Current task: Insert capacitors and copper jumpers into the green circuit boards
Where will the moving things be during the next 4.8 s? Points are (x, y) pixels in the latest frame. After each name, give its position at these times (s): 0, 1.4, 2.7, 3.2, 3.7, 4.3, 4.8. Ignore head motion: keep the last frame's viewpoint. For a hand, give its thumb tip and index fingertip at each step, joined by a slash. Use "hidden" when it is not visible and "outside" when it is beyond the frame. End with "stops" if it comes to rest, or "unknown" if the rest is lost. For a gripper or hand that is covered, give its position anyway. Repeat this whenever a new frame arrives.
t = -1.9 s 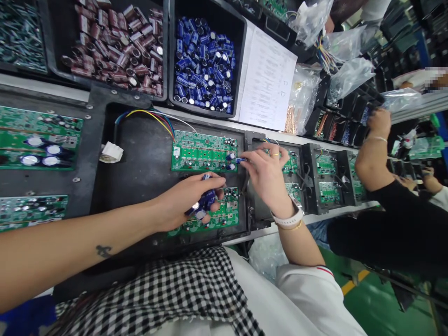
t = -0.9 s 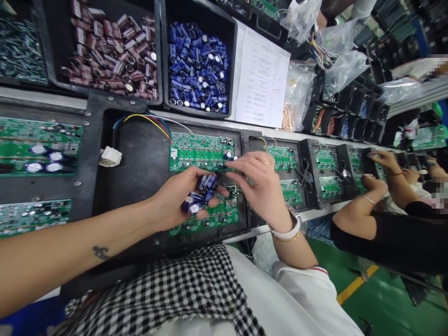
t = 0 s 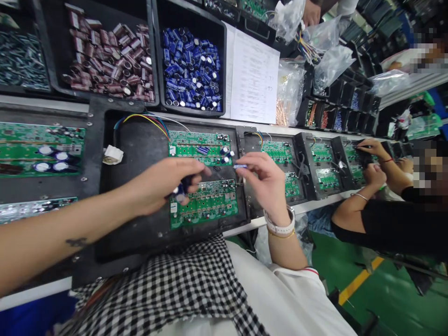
handful of blue capacitors: (182, 189) (180, 217) (190, 236) (188, 240) (187, 241) (186, 236) (185, 234)
single blue capacitor: (240, 166) (229, 157) (228, 158) hidden hidden hidden hidden
single blue capacitor: hidden (204, 194) (211, 209) (209, 216) (208, 215) (203, 211) (203, 209)
left hand: (210, 169)/(211, 175) (206, 197)/(200, 202) (209, 210)/(208, 214) (209, 214)/(207, 221) (207, 215)/(207, 220) (202, 210)/(205, 215) (202, 209)/(205, 213)
right hand: (238, 171)/(232, 166) (232, 157)/(233, 159) (226, 152)/(222, 150) (205, 157)/(198, 158) (205, 158)/(199, 162) stops

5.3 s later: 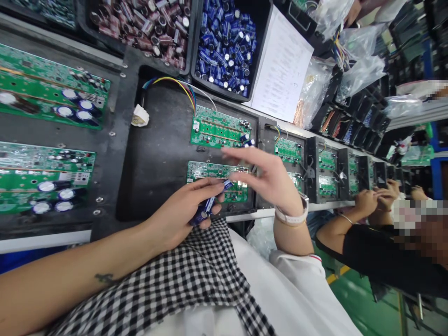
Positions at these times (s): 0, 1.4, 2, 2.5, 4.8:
handful of blue capacitors: (204, 209) (228, 234) (225, 237) (234, 235) hidden
single blue capacitor: (227, 184) (245, 196) (242, 196) (246, 199) hidden
single blue capacitor: hidden hidden (237, 220) (255, 197) (249, 198)
left hand: (225, 187)/(226, 190) (239, 216)/(245, 216) (237, 212)/(240, 230) (248, 210)/(248, 226) unknown
right hand: (229, 172)/(219, 155) (248, 201)/(242, 196) (244, 204)/(239, 195) (259, 205)/(251, 197) (252, 212)/(248, 206)

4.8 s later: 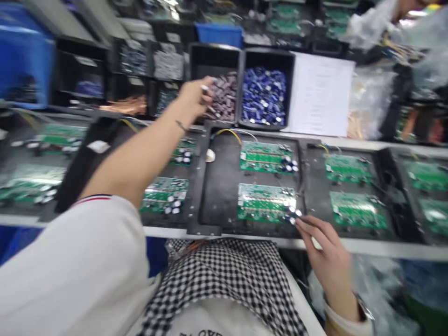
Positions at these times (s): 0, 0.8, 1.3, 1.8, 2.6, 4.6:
handful of brown capacitors: hidden (231, 207) (233, 201) (234, 194) (239, 190) hidden
right hand: (302, 231)/(296, 223) (278, 168)/(270, 166) (271, 162)/(269, 163) (269, 162)/(268, 164) (259, 164)/(253, 161) (243, 161)/(243, 162)

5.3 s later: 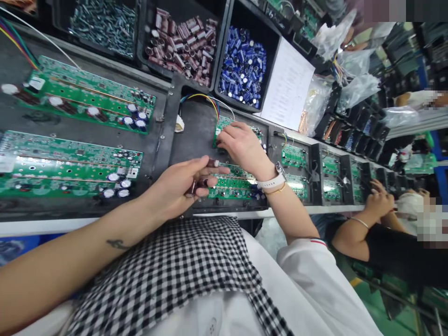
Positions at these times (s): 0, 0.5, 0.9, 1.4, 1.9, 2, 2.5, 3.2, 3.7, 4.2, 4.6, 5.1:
handful of brown capacitors: (202, 179) (226, 228) (217, 238) (221, 232) (213, 232) (217, 229) (216, 221) hidden hidden hidden hidden hidden
black tray with two green circuit boards: (217, 159) (217, 159) (217, 159) (217, 159) (217, 159) (217, 159) (217, 159) (217, 159) (217, 159) (217, 159) (217, 159) (161, 145)
black tray with two green circuit boards: (291, 173) (291, 173) (291, 173) (291, 173) (291, 173) (291, 173) (291, 173) (291, 173) (291, 173) (291, 173) (291, 173) (237, 165)
left hand: (208, 161)/(216, 164) (239, 209)/(247, 212) (238, 222)/(243, 224) (230, 223)/(231, 227) (218, 227)/(223, 226) (215, 227)/(223, 224) (213, 215)/(225, 227) (223, 243)/(228, 249) (256, 205)/(254, 203) (267, 196)/(263, 190) (246, 211)/(253, 200) unknown
right hand: (218, 142)/(217, 143) (249, 196)/(243, 192) (246, 197)/(243, 194) (239, 214)/(234, 200) (235, 197)/(227, 195) (235, 198)/(226, 197) (222, 220)/(213, 209) (217, 205)/(212, 199) unknown

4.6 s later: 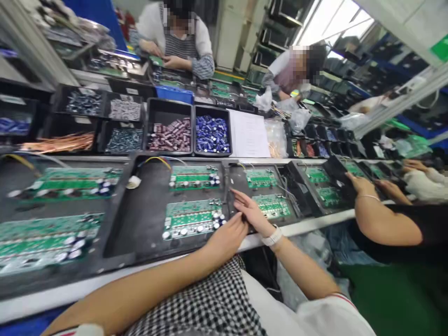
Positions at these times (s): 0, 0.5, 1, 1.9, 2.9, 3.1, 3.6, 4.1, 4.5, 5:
handful of brown capacitors: hidden hidden hidden hidden (176, 122) (171, 138) (192, 209) (195, 209) (195, 210) (192, 211)
black tray with two green circuit boards: (171, 201) (141, 200) (113, 198) (95, 215) stops
black tray with two green circuit boards: (259, 193) (226, 194) (212, 193) (196, 196) stops
single brown capacitor: hidden hidden hidden hidden (216, 172) (219, 183) (217, 182) (216, 184) hidden hidden
right hand: (234, 203)/(232, 190) (188, 207)/(189, 189) (170, 208)/(170, 190) (184, 154)/(182, 153) (214, 174)/(212, 172) (219, 183)/(215, 183) (216, 182)/(214, 184) (215, 183)/(213, 184) (203, 190)/(198, 191) (207, 182)/(205, 183)

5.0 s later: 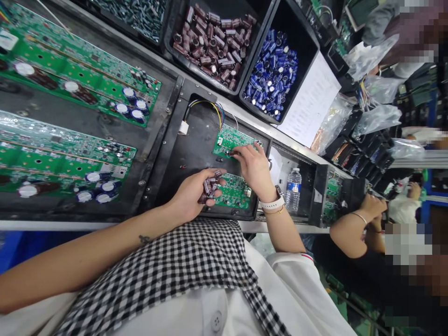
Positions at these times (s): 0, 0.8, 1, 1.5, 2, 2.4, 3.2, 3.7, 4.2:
handful of brown capacitors: (209, 188) (210, 187) (210, 188) (206, 197) (247, 21) hidden hidden hidden hidden
handful of blue capacitors: hidden hidden hidden hidden hidden hidden (267, 90) (293, 55) (246, 135)
left hand: (217, 174)/(226, 172) (213, 160)/(217, 178) (215, 169)/(223, 174) (216, 179)/(224, 189) (274, 27)/(260, 7) (287, 95)/(289, 76) (281, 94)/(288, 83) (302, 58)/(303, 53) (267, 123)/(269, 125)
right hand: (237, 154)/(231, 152) (222, 169)/(213, 159) (224, 152)/(219, 150) (221, 150)/(220, 147) (225, 147)/(221, 148) (226, 149)/(221, 152) (282, 107)/(276, 106) (264, 157)/(255, 156) (261, 157)/(252, 155)

